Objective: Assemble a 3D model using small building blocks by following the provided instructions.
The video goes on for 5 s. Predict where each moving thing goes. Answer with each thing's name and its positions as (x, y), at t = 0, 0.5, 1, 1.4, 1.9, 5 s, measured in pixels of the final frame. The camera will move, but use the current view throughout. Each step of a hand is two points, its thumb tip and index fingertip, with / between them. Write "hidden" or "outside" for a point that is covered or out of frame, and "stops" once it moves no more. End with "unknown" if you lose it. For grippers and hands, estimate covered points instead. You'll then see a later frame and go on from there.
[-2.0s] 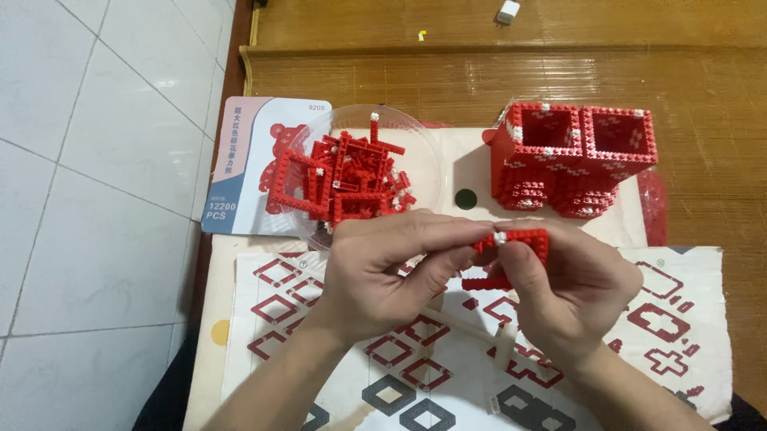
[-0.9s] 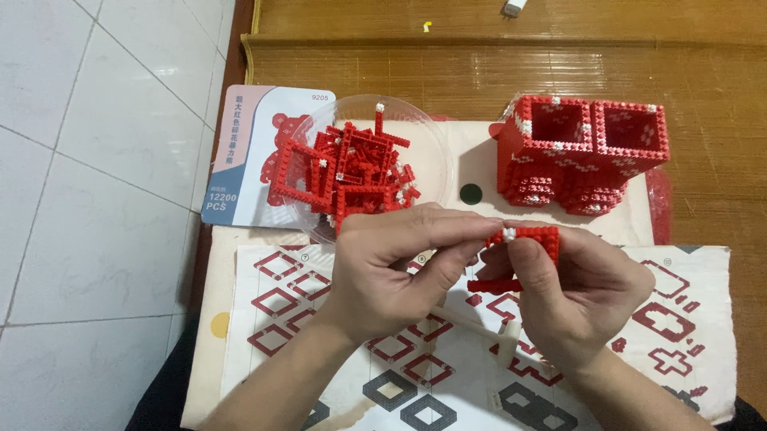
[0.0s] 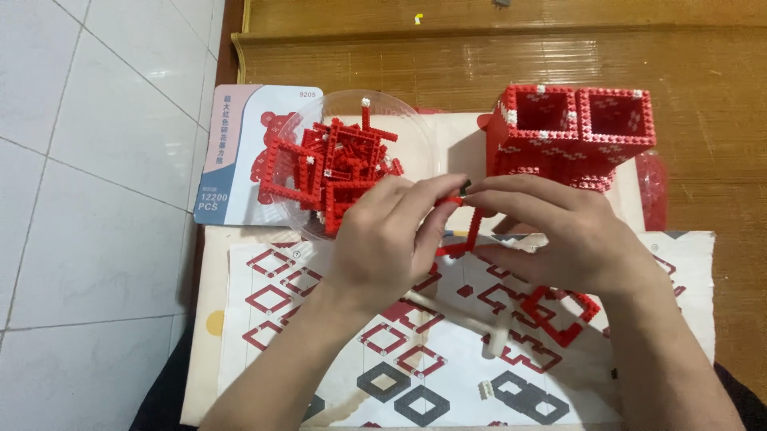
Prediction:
red block frame with a white stud: (465, 224) (485, 222) (477, 226) (480, 227) (482, 225) (478, 317)
small cream mallet: (473, 323) (473, 323) (484, 266) (464, 217) (475, 216) hidden
left hand: (448, 204)/(458, 175) (488, 283)/(488, 263) (426, 287)/(457, 267) (427, 264)/(447, 232) (433, 256)/(452, 226) (476, 382)/(439, 389)
right hand: (486, 256)/(472, 203) (464, 263)/(477, 190) (477, 261)/(477, 203) (478, 255)/(480, 211) (483, 255)/(481, 212) (491, 360)/(476, 261)

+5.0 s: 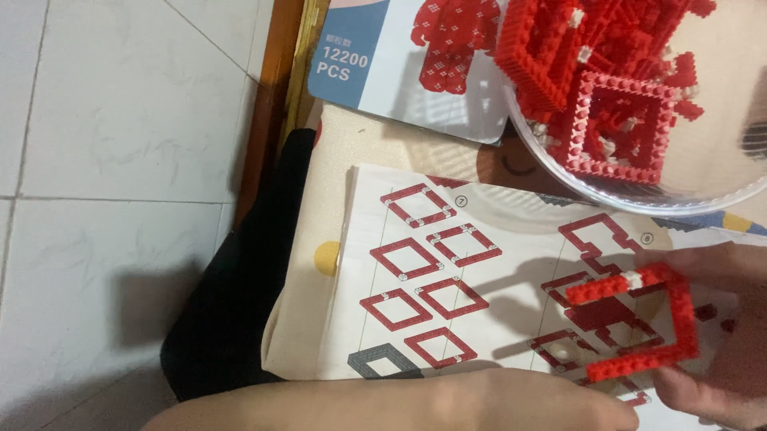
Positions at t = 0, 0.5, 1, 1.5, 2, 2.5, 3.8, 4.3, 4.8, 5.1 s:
red block frame with a white stud: (641, 321) (673, 305) (738, 290) outside outside outside outside outside outside outside
left hand: (605, 390)/(553, 383) (590, 414)/(548, 417) (505, 105)/(516, 143) (530, 139)/(559, 154) outside outside outside outside outside outside
right hand: (641, 376)/(666, 251) (657, 374)/(682, 237) (664, 321)/outside outside outside outside outside outside outside outside

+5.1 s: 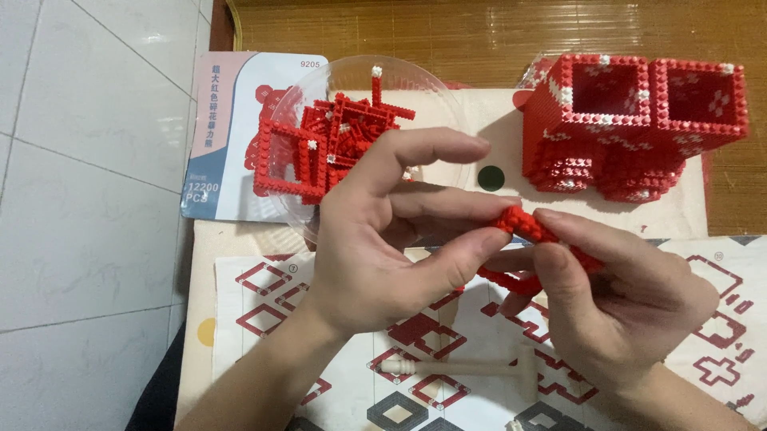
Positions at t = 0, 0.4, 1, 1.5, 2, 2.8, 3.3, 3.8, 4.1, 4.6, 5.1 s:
red block frame with a white stud: (532, 248) (525, 245) (525, 243) (528, 263) (554, 293) (474, 308) (458, 313) (415, 330) (509, 311) (558, 205) (500, 217)
short red block strip: (503, 224) (492, 221) (507, 233) (514, 239) (527, 275) (447, 301) (431, 311) (384, 322) (485, 283) hidden hidden
thick square stack of red blocks: hidden hidden hidden (369, 214) (369, 214) (369, 214) (369, 214) (369, 214) (369, 214) (369, 214) (410, 247)
left hand: (502, 242)/(479, 159) (496, 236)/(468, 179) (490, 225)/(440, 187) (342, 214)/(292, 173) (261, 205)/(208, 169) (305, 221)/(284, 197) (278, 212)/(273, 204) (309, 194)/(312, 222) (289, 199)/(303, 214) (343, 188)/(367, 180) (404, 223)/(389, 220)
right hand: (551, 239)/(553, 212) (542, 235)/(547, 214) (487, 295)/(591, 180) (496, 321)/(523, 199) (567, 358)/(531, 247) (483, 363)/(471, 244) (466, 362)/(457, 257) (428, 376)/(472, 264) (508, 369)/(571, 224) (527, 241)/(572, 144) (420, 268)/(442, 216)

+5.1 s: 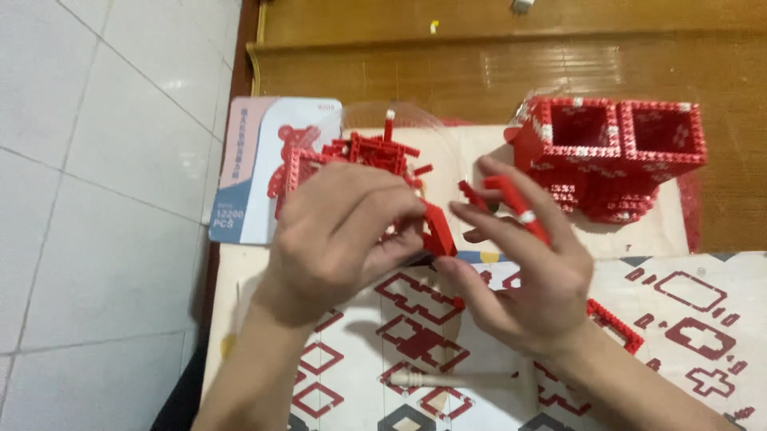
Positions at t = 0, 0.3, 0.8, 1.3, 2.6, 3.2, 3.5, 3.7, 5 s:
red block frame with a white stud: (506, 206) (456, 158) (567, 72) (563, 112) (766, 156) (676, 153) (670, 151) (667, 154) (705, 174)
short red block strip: hidden hidden (533, 48) (514, 89) hidden hidden hidden hidden hidden
red block strip: hidden hidden hidden hidden (638, 175) (591, 140) (594, 139) (635, 150) (654, 165)
thick square stack of red blocks: (434, 230) (393, 181) (377, 185) hidden hidden hidden hidden hidden hidden
left hand: (428, 209)/(417, 207) (377, 170)/(378, 176) (363, 194)/(374, 166) (414, 164)/(411, 163) (665, 204)/(680, 132) (600, 183)/(556, 125) (599, 175)/(576, 128) (632, 181)/(608, 148) (644, 192)/(626, 163)
right hand: (441, 253)/(458, 207) (406, 196)/(426, 175) (533, 102)/(511, 87) (514, 177)/(530, 54) outside (698, 117)/(698, 27) (710, 131)/(720, 27) (708, 128)/(720, 38) (721, 161)/(746, 55)

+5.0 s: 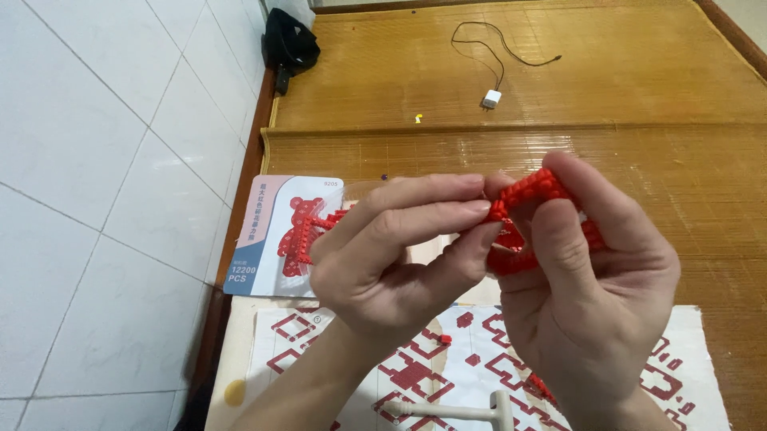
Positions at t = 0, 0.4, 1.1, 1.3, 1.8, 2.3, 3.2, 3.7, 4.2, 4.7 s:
red block frame with a white stud: (536, 219) (533, 218) (537, 223) (535, 224) (538, 226) (538, 220) (540, 218) (543, 219) (537, 209) (540, 202)
left hand: (499, 226)/(480, 210) (494, 220)/(475, 206) (501, 227)/(483, 215) (497, 226)/(478, 213) (498, 228)/(478, 218) (498, 231)/(490, 205) (499, 213)/(492, 213) (493, 201)/(491, 213) (435, 178)/(469, 168) (439, 195)/(461, 185)
right hand: (555, 215)/(560, 161) (552, 215)/(555, 163) (551, 218)/(559, 172) (553, 219)/(557, 173) (558, 224)/(563, 172) (552, 210)/(562, 166) (556, 209)/(558, 164) (552, 208)/(555, 171) (531, 204)/(546, 139) (552, 185)/(595, 128)

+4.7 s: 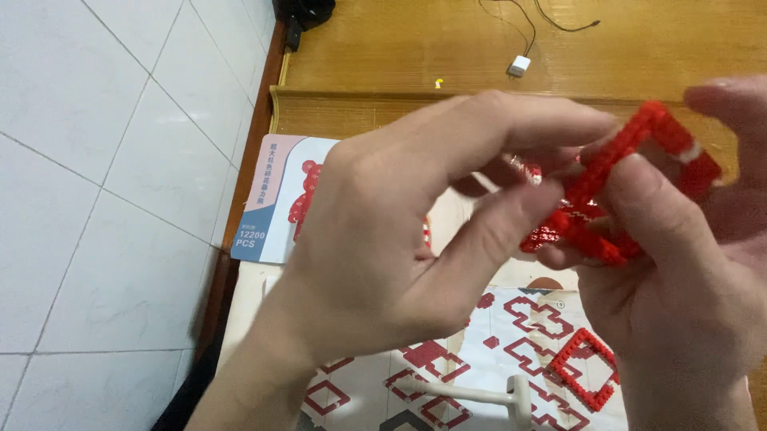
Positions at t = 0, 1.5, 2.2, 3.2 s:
red block frame with a white stud: (623, 183) (660, 183) (655, 181) (576, 188)
left hand: (501, 168)/(529, 156) (379, 227)/(393, 235) (391, 226)/(402, 233) (542, 239)/(530, 243)
right hand: (631, 164)/(694, 94) (673, 136)/(656, 124) (659, 173)/(676, 113) (531, 260)/(502, 225)

